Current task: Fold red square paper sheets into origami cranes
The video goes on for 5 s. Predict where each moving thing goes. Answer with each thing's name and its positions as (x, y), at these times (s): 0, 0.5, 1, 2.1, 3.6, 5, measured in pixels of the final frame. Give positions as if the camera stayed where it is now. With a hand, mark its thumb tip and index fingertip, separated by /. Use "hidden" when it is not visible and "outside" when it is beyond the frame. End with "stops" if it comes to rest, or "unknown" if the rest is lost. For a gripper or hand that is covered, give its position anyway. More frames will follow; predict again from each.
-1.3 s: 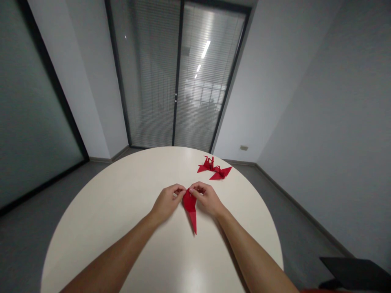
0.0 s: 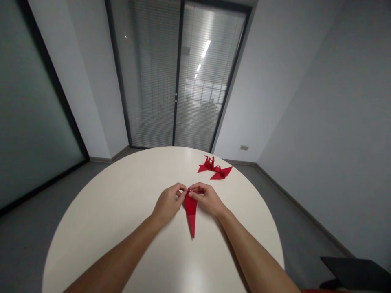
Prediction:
red origami crane: (191, 207) (190, 206) (192, 204) (189, 191) (189, 189) (190, 192)
right hand: (189, 193)/(188, 190) (189, 193)/(187, 193) (191, 190)/(191, 192) (188, 200)/(191, 179) (188, 197)/(191, 196) (190, 197)/(188, 192)

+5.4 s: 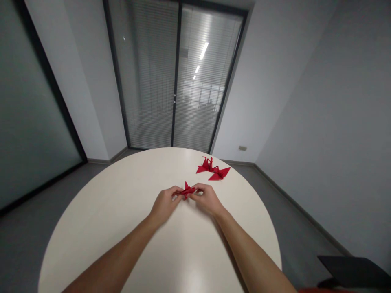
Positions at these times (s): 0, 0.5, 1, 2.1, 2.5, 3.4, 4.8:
right hand: (189, 195)/(188, 194) (189, 195)/(187, 192) (188, 195)/(188, 194) (192, 198)/(187, 187) (191, 206)/(187, 182) (188, 193)/(189, 185) (197, 186)/(192, 181)

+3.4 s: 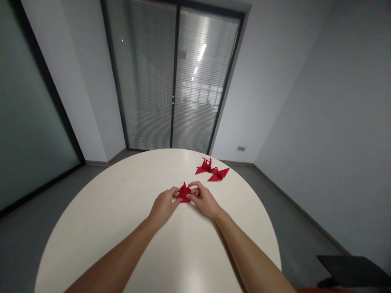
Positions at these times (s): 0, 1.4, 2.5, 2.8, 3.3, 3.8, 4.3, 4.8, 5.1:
red origami crane: (185, 194) (185, 190) (191, 168) (191, 160) (196, 163) (206, 170) (208, 170) stops
right hand: (188, 195)/(188, 187) (196, 188)/(191, 182) (196, 165)/(197, 162) (197, 157)/(197, 153) (200, 160)/(200, 154) (212, 168)/(208, 166) (215, 168)/(212, 163) (215, 174)/(212, 175) (217, 169)/(217, 166)

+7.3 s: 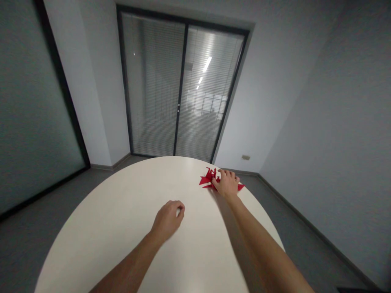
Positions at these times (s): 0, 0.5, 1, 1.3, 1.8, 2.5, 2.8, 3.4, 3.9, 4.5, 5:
red origami crane: (214, 184) (212, 184) (222, 188) (222, 188) (222, 188) (216, 188) (199, 193) (192, 206) (190, 207) (192, 213) (192, 217)
left hand: (181, 209)/(185, 210) (180, 207)/(183, 209) (186, 214)/(187, 200) (190, 220)/(187, 204) unknown
right hand: (215, 178)/(219, 172) (215, 173)/(216, 174) (198, 202)/(203, 192) (197, 215)/(202, 200) unknown

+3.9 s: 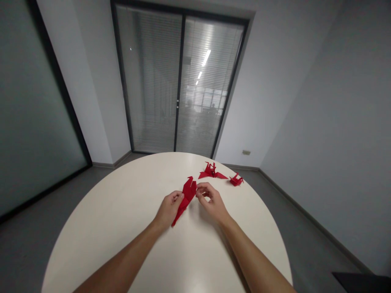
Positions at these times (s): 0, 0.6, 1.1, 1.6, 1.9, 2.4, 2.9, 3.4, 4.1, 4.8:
red origami crane: (188, 195) (190, 200) (190, 203) (187, 198) (188, 200) (189, 202) (187, 200) (186, 202) (188, 198) (189, 194)
left hand: (187, 194)/(187, 198) (193, 200)/(195, 197) (191, 197)/(194, 202) (194, 202)/(195, 202) (189, 205)/(191, 191) (175, 207)/(188, 193) (179, 206)/(187, 195) (186, 202)/(187, 201) (188, 196)/(188, 198) (187, 194)/(184, 197)
right hand: (198, 193)/(196, 188) (192, 198)/(189, 191) (191, 198)/(190, 193) (191, 193)/(191, 183) (197, 188)/(196, 190) (196, 202)/(193, 193) (194, 198)/(196, 195) (196, 193)/(194, 193) (192, 192)/(198, 185) (185, 197)/(185, 187)

